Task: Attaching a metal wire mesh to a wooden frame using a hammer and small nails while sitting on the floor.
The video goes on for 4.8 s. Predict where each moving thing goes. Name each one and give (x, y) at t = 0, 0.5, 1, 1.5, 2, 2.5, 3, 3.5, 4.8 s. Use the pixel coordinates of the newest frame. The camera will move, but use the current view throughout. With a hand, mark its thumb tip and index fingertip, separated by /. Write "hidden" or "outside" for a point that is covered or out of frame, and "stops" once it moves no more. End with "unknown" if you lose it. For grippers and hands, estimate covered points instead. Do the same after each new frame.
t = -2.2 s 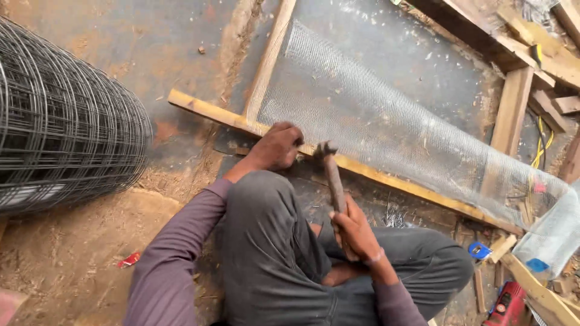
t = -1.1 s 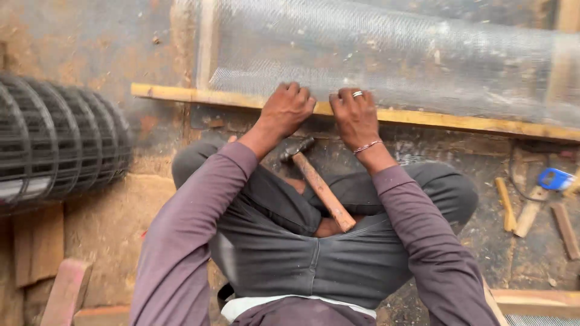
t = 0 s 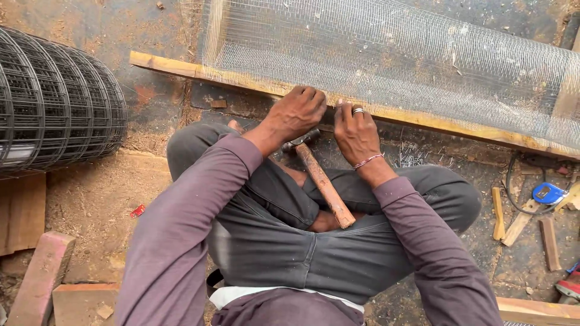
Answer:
left hand: (319, 111)/(318, 98) (318, 113)/(316, 103) outside unknown
right hand: (345, 119)/(344, 102) (345, 123)/(345, 97) (348, 120)/(348, 99) (355, 117)/(355, 99) (345, 125)/(342, 105) (346, 131)/(342, 109) (344, 133)/(338, 104) (339, 132)/(340, 108) (337, 133)/(339, 111)

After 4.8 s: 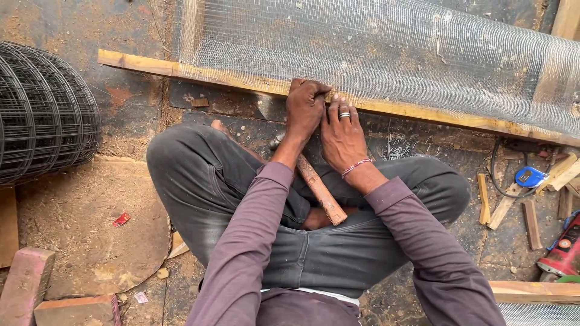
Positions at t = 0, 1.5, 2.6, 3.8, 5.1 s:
ball-peen hammer with wooden handle: (314, 183) (356, 133) (355, 133) (343, 135) (336, 135)
curled sheet of fine silver wire mesh: (372, 60) (365, 52) (365, 50) (363, 47) (359, 42)
left hand: (324, 92)/(327, 90) (323, 97)/(320, 75) (325, 95)/(318, 80) (315, 98)/(322, 67) (317, 99)/(323, 68)
right hand: (327, 129)/(329, 106) (351, 144)/(355, 142) (348, 144)/(353, 140) (344, 144)/(352, 137) (334, 143)/(342, 140)

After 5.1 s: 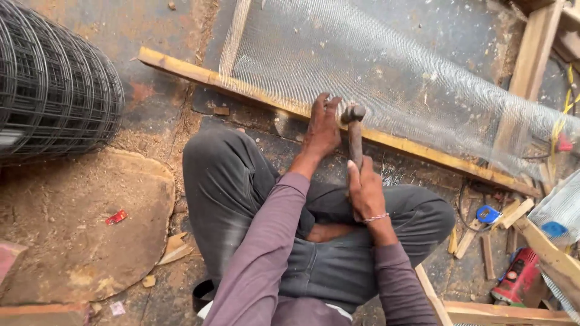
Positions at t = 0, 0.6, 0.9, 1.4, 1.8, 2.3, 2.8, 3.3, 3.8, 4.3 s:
ball-peen hammer with wooden handle: (356, 158) (366, 158) (366, 160) (363, 169) (332, 187) (323, 198) stops
curled sheet of fine silver wire mesh: (376, 80) (373, 80) (375, 82) (372, 85) (383, 91) (380, 91) (388, 82) stops
left hand: (329, 123)/(341, 96) (331, 125)/(341, 99) (329, 126)/(341, 99) (324, 123)/(337, 97) (332, 122)/(337, 108) (356, 127)/(354, 119) (360, 126)/(365, 115) stops
right hand: (350, 165)/(355, 164) (357, 169)/(365, 161) (357, 169)/(358, 171) (360, 172)/(357, 178) (331, 204)/(343, 182) (449, 208)/(450, 205) (399, 192)/(410, 183) (402, 187)/(411, 181) (411, 196)/(418, 193) (415, 196)/(418, 196)

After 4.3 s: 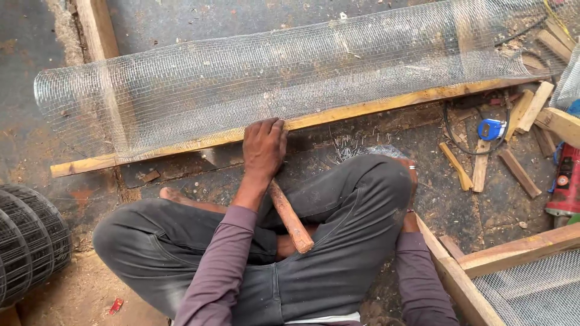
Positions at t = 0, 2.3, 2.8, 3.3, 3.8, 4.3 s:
curled sheet of fine silver wire mesh: (281, 77) (291, 82) (288, 83) (287, 83) (270, 81) (269, 77)
left hand: (285, 132)/(280, 121) (282, 139)/(280, 125) (278, 141)/(278, 127) (282, 140)/(284, 128) (280, 136)/(281, 121) (283, 140)/(283, 125)
right hand: (392, 155)/(396, 152) (381, 239)/(391, 253) (350, 258)/(366, 287) (318, 143)/(317, 129) (312, 120)/(309, 111) (315, 129)/(317, 126)

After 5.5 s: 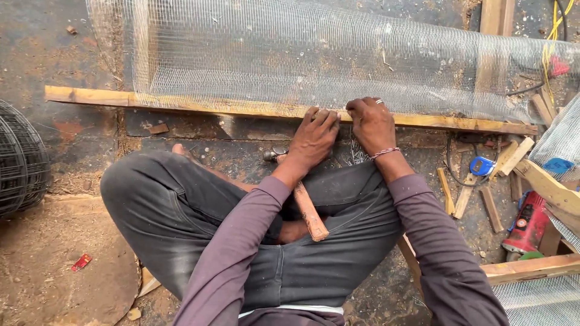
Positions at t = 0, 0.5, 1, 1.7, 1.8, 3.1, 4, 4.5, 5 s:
ball-peen hammer with wooden handle: (305, 203) (305, 203) (305, 203) (305, 203) (305, 203) (305, 203) (306, 183) (344, 188) (435, 174)
left hand: (332, 133)/(339, 114) (332, 136)/(341, 114) (339, 131)/(342, 115) (343, 115)/(340, 114) (341, 113)/(339, 111) (346, 112)/(339, 108) (349, 114)/(347, 110) (348, 118)/(344, 112) (345, 116)/(344, 110)
right hand: (351, 110)/(351, 107) (353, 109)/(350, 106) (348, 111)/(348, 107) (347, 111)/(345, 106) (348, 112)/(345, 106) (357, 116)/(350, 105) (311, 212)/(323, 194) (353, 205)/(347, 176) (448, 229)/(434, 197)

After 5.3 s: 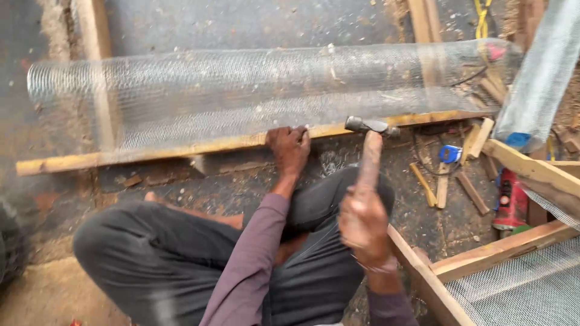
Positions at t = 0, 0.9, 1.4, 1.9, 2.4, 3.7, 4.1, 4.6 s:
ball-peen hammer with wooden handle: (368, 174) (327, 169) (333, 166) (327, 168) (399, 165) (365, 138) (362, 141) (364, 143)
curled sheet of fine silver wire mesh: (276, 93) (274, 87) (275, 84) (274, 83) (280, 81) (293, 83) stops
left hand: (307, 136)/(305, 130) (312, 134)/(307, 130) (312, 134)/(306, 129) (311, 136)/(306, 130) (301, 131)/(296, 111) (302, 135)/(301, 112) (304, 139)/(302, 116) (302, 137)/(298, 116)
right hand: (366, 209)/(351, 191) (309, 202)/(318, 178) (312, 201)/(323, 178) (313, 203)/(323, 177) (375, 201)/(382, 180) (369, 150)/(378, 143) (366, 150)/(378, 148) (364, 159)/(375, 149)

